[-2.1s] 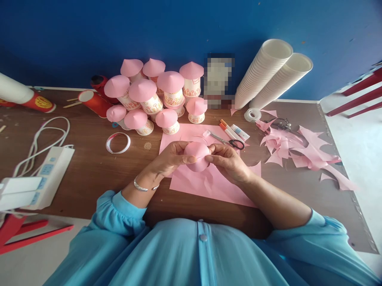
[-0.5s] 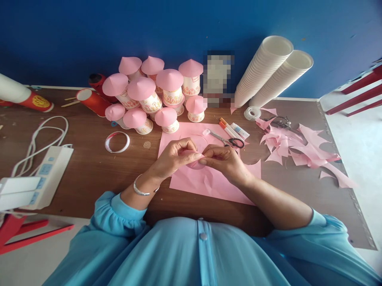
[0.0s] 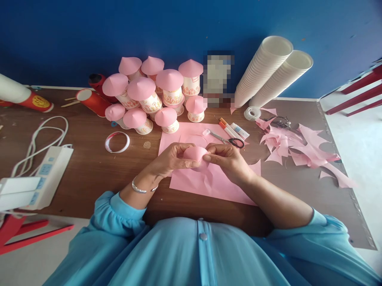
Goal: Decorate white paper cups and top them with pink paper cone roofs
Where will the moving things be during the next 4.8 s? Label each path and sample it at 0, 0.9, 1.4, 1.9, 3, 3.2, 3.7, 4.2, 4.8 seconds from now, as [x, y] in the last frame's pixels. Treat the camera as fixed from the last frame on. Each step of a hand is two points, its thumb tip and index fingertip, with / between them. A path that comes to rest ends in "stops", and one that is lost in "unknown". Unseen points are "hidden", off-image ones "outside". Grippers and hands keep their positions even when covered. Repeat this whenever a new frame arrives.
pink paper cone: [196, 155] [197, 158] [197, 163] [198, 164] [199, 163] [199, 163] [196, 151] [198, 157] [198, 157]
left hand: [202, 167]/[199, 160] [203, 166]/[200, 163] [205, 167]/[196, 167] [205, 159]/[187, 168] unknown
right hand: [202, 157]/[207, 162] [201, 159]/[209, 165] [199, 161]/[207, 167] [199, 160]/[206, 165] [201, 154]/[212, 165] [199, 160]/[209, 166] [205, 149]/[209, 156] [204, 158]/[207, 160] [205, 157]/[206, 160]

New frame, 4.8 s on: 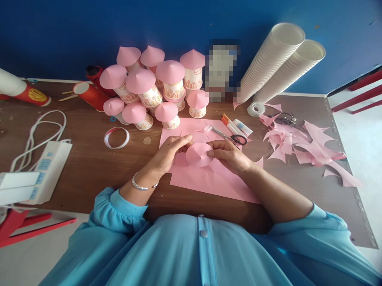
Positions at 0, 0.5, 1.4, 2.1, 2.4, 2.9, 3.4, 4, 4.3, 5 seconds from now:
pink paper cone: [199, 154] [200, 145] [203, 144] [201, 146] [201, 145] [201, 146] [200, 146] [201, 144] stops
left hand: [193, 137]/[192, 153] [195, 139]/[193, 145] [198, 145]/[201, 148] [200, 144]/[204, 146] [199, 144]/[205, 145] [201, 146]/[206, 146] [200, 146]/[206, 145] [201, 147]/[207, 144] [199, 143]/[206, 145] [198, 142]/[203, 142]
right hand: [206, 154]/[208, 156] [209, 146]/[207, 149] [206, 148]/[202, 149] [204, 150]/[203, 152] [206, 147]/[206, 152] [205, 147]/[206, 153] [206, 147]/[206, 152] [206, 147]/[207, 150] [207, 145]/[207, 150] [203, 149]/[202, 151]

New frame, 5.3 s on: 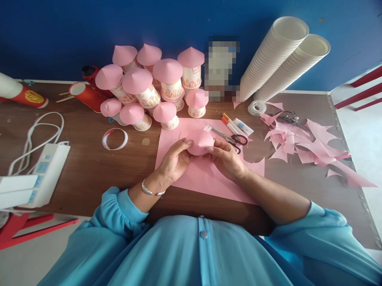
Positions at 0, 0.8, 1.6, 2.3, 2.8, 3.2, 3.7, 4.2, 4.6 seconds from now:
left hand: [194, 140]/[197, 140] [197, 143]/[194, 147] [193, 140]/[190, 145] [197, 142]/[194, 147] [197, 143]/[193, 148] [195, 142]/[193, 147] [194, 141]/[191, 146] [193, 141]/[190, 146] [192, 139]/[188, 145]
right hand: [205, 149]/[205, 150] [201, 154]/[198, 153] [203, 149]/[204, 153] [201, 153]/[199, 151] [202, 152]/[197, 150] [204, 148]/[202, 152] [203, 150]/[202, 153] [205, 146]/[205, 154] [210, 140]/[204, 153]

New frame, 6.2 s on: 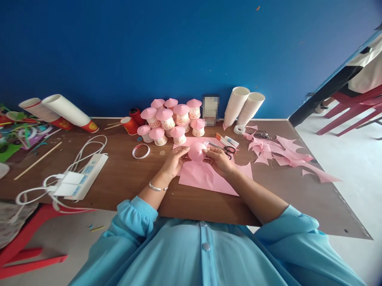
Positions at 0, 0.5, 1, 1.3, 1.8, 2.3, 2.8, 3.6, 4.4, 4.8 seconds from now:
pink paper cone: [197, 151] [196, 140] [198, 143] [198, 145] [197, 146] [197, 147] stops
left hand: [190, 147]/[189, 150] [193, 136]/[191, 140] [192, 138]/[191, 144] [196, 142]/[193, 148] [195, 144]/[194, 148] [195, 144]/[192, 149] [194, 143]/[191, 149] [196, 144]/[199, 148] [196, 145]/[196, 150] [194, 141]/[197, 148]
right hand: [203, 149]/[203, 153] [201, 139]/[202, 145] [203, 139]/[205, 145] [200, 146]/[200, 150] [198, 148]/[197, 150] [202, 141]/[204, 150] [203, 140]/[203, 149] [199, 145]/[202, 153] stops

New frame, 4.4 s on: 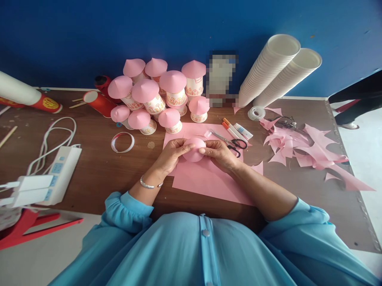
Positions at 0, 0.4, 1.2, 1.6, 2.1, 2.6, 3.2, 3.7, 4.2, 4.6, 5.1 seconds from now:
pink paper cone: [194, 149] [195, 149] [194, 148] [192, 149] [162, 143] [157, 142] stops
white and blue glue tube: [243, 131] [243, 131] [243, 131] [243, 131] [243, 131] [243, 131] [243, 131] [243, 130] [243, 122] [229, 136] [226, 148]
small clear glue cap: [208, 133] [208, 133] [208, 133] [208, 133] [208, 133] [208, 133] [208, 133] [206, 132] [215, 131] [215, 135] [214, 146]
left hand: [195, 144]/[195, 147] [193, 138]/[196, 145] [184, 132]/[184, 144] [182, 146]/[180, 151] [157, 141]/[154, 143] [144, 145]/[145, 143] [189, 152]/[193, 151] [205, 137]/[207, 136] [220, 134]/[217, 130] [219, 137]/[217, 135] [220, 149]/[220, 144]
right hand: [198, 152]/[196, 152] [199, 150]/[199, 154] [200, 150]/[198, 151] [198, 151]/[195, 153] [189, 159]/[189, 158] [189, 176]/[186, 176] [231, 150]/[228, 155] [237, 141]/[232, 144] [244, 128]/[240, 123] [233, 140]/[225, 135] [229, 148]/[220, 145]

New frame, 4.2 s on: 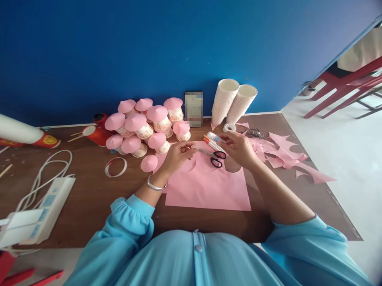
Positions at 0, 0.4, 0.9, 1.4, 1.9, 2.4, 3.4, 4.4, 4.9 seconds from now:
white and blue glue tube: [215, 137] [201, 150] [199, 159] [217, 132] [213, 137] [215, 144] stops
small clear glue cap: [195, 147] [193, 151] [193, 160] hidden hidden hidden hidden hidden hidden
white paper cup: [228, 89] [228, 89] [228, 89] [228, 89] [228, 89] [225, 89] [224, 92] [179, 158] [180, 171]
left hand: [198, 149]/[197, 146] [196, 151]/[196, 150] [198, 161]/[199, 157] [191, 162]/[195, 153] [186, 177]/[190, 172] [196, 163]/[202, 152] [222, 125]/[226, 100] [189, 166]/[178, 143] [189, 179]/[183, 161]
right hand: [218, 142]/[215, 139] [209, 153]/[203, 149] [207, 160]/[200, 158] [223, 136]/[219, 134] [214, 149]/[206, 140] [226, 95]/[225, 99] [222, 91]/[223, 87] [194, 153]/[195, 159] [196, 162]/[193, 164]

